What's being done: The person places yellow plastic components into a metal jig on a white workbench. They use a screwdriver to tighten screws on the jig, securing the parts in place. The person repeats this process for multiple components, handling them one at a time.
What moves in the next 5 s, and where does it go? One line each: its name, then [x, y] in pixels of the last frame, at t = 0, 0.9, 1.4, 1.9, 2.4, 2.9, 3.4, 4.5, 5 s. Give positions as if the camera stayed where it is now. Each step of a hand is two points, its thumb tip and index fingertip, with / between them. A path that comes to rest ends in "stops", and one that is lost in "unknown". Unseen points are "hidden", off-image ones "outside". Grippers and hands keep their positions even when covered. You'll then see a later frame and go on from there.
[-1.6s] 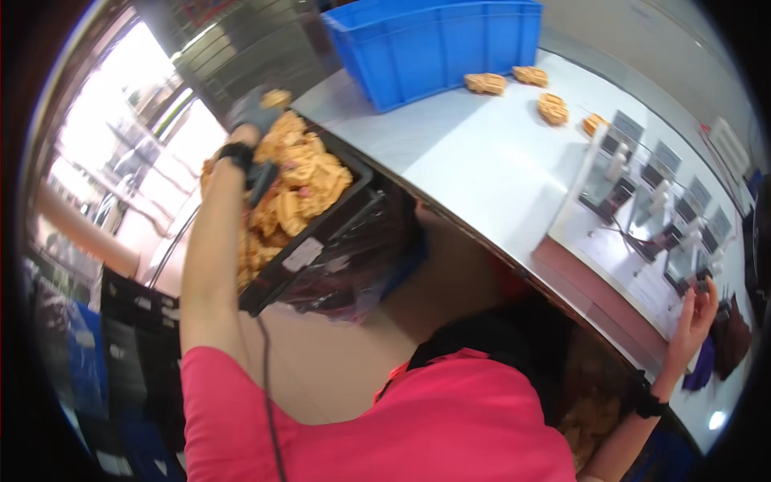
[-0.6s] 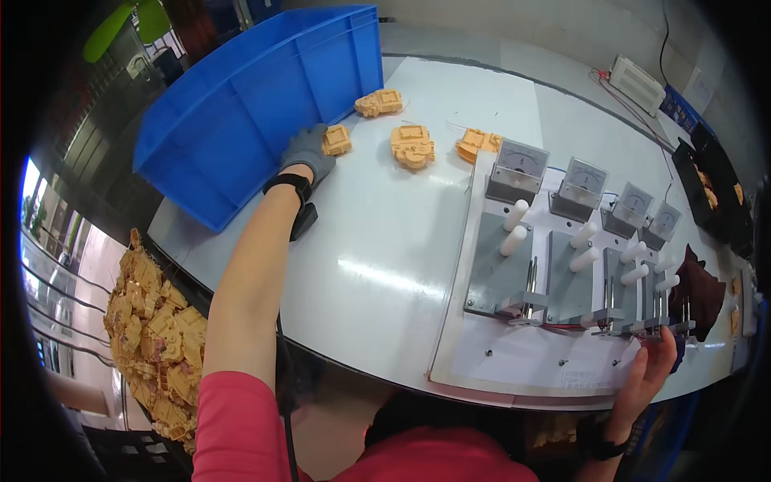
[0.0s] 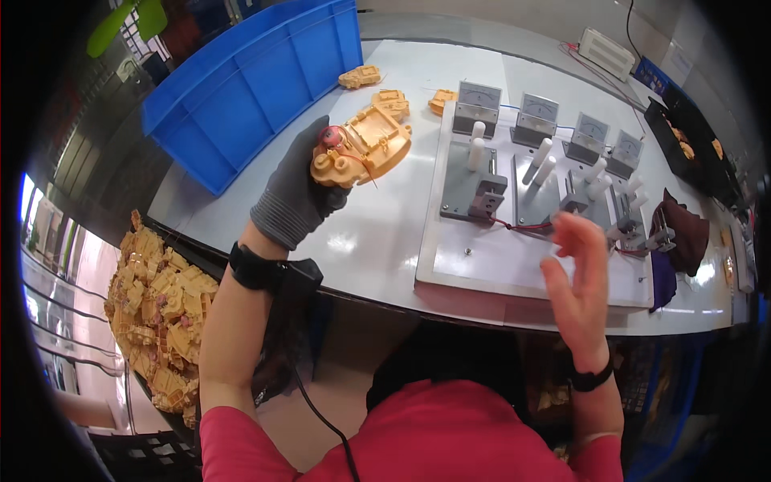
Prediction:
yellow plastic gearbox: [361, 147] [394, 156] [409, 147] [459, 117] [474, 151] stops
yellow plastic gearbox: [392, 104] [392, 104] [392, 104] [392, 104] [392, 104] [396, 105] [375, 117] [358, 233] [359, 234]
left hand: [322, 118]/[339, 139] [364, 132]/[397, 155] [382, 127]/[412, 143] [459, 88]/[446, 95] [479, 127]/[475, 109] [398, 124]/[388, 92] [374, 135]/[370, 112] [353, 249]/[352, 217] [367, 261]/[359, 226]
right hand: [545, 264]/[561, 219] [481, 236]/[487, 208] [479, 240]/[486, 210] [477, 241]/[484, 211] [481, 235]/[495, 201] [474, 263]/[478, 255] [472, 256]/[477, 251] [527, 142]/[498, 124] [499, 141]/[481, 145]

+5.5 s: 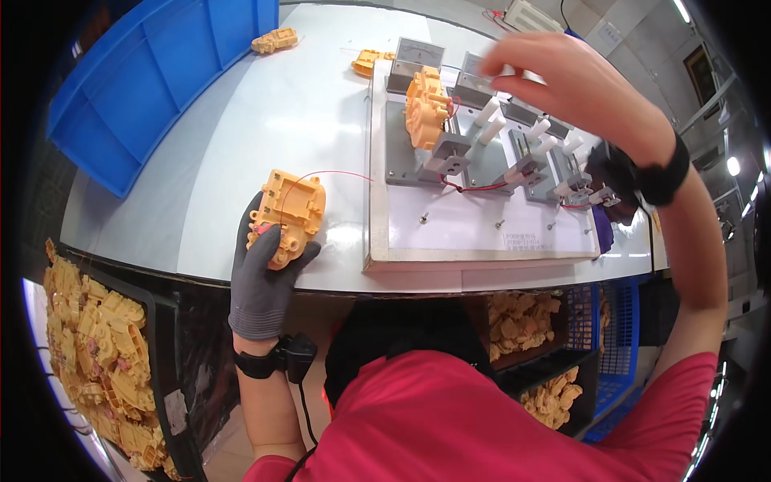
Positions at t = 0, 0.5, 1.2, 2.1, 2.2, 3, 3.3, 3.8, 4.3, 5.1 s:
yellow plastic gearbox: [288, 216] [350, 177] [418, 105] [513, 99] [510, 100] [488, 124] [488, 127] [487, 131] [510, 125] [505, 128]
left hand: [275, 229]/[271, 195] [304, 186]/[310, 141] [364, 71]/[416, 97] [535, 90]/[500, 62] [537, 99]/[498, 69] [513, 123]/[492, 100] [499, 119]/[483, 112] [516, 116]/[501, 95] [488, 148]/[496, 124] [300, 87]/[294, 69]
right hand: [503, 88]/[484, 68] [549, 212]/[557, 176] [522, 208]/[534, 174] [521, 207]/[526, 182] [521, 207]/[526, 182] [526, 207]/[523, 182] [524, 202]/[522, 175] [517, 198]/[527, 182] [503, 207]/[506, 199] [501, 229]/[503, 224]

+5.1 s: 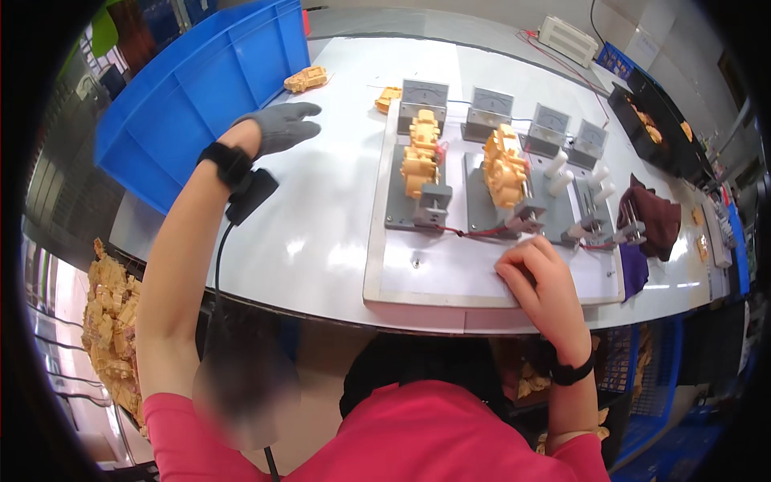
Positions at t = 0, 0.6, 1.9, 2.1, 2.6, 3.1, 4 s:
yellow plastic gearbox: [388, 99] [399, 99] [333, 154] [329, 156] [325, 154] [289, 156] [565, 261]
left hand: [320, 130]/[317, 111] [387, 124]/[396, 94] [324, 181]/[326, 147] [322, 186]/[323, 151] [325, 178]/[313, 144] [262, 158]/[273, 147] [551, 314]/[548, 251]
right hand: [504, 271]/[508, 265] [500, 291]/[504, 280] [498, 177]/[501, 161] [486, 185]/[496, 174] [567, 178]/[567, 145] [630, 259]/[634, 232] [578, 310]/[576, 268]

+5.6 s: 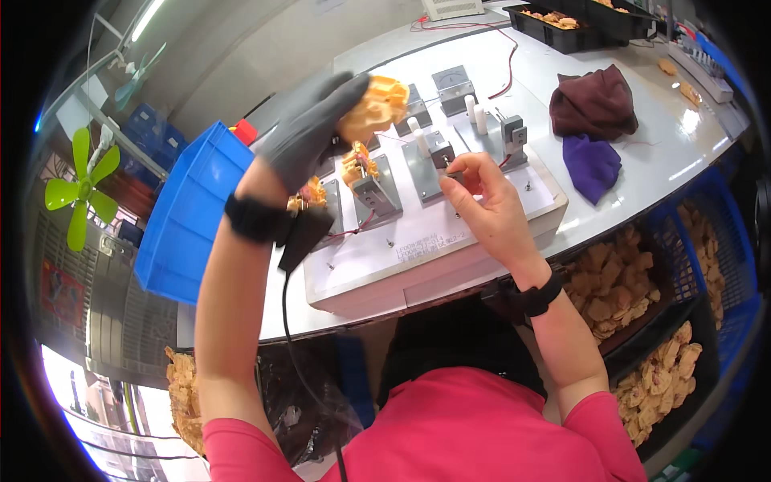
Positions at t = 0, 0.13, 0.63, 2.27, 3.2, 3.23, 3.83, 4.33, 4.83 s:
yellow plastic gearbox: [373, 107] [392, 107] [418, 132] [413, 139] stops
yellow plastic gearbox: [259, 176] [259, 176] [259, 176] [264, 172] [290, 185] stops
left hand: [363, 105]/[359, 97] [408, 86]/[384, 85] [431, 111]/[413, 117] [269, 190]/[252, 175] [294, 214]/[286, 186] [293, 221]/[284, 191] [297, 290]/[299, 283] [295, 289]/[296, 284] unknown
right hand: [443, 186]/[450, 174] [445, 187]/[451, 173] [443, 190]/[449, 171] [510, 208]/[512, 223] [482, 207]/[486, 220] [484, 207]/[487, 219] [476, 200]/[474, 195] [482, 214]/[479, 207] [482, 217]/[480, 208]

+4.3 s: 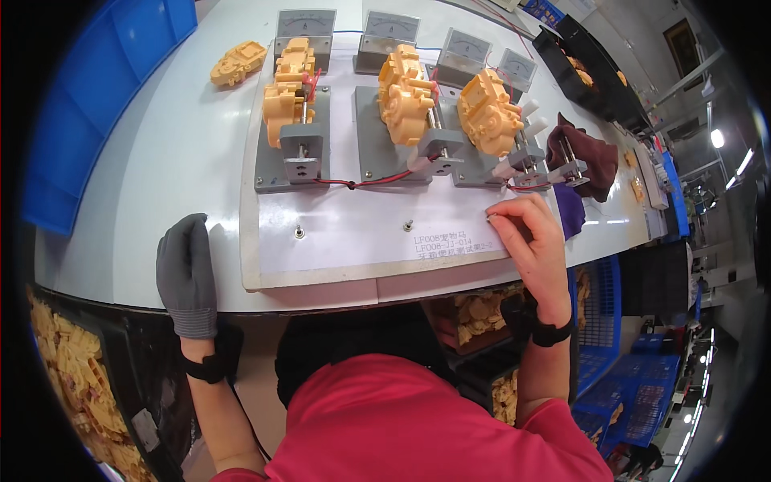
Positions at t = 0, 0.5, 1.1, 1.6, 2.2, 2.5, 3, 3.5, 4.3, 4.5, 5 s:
right hand: [497, 221]/[495, 213] [493, 224]/[494, 213] [493, 222]/[494, 215] [492, 223]/[496, 216] [495, 223]/[500, 216] [500, 222]/[503, 209] [425, 232]/[424, 217] [422, 232]/[425, 221] [435, 229]/[434, 218] stops

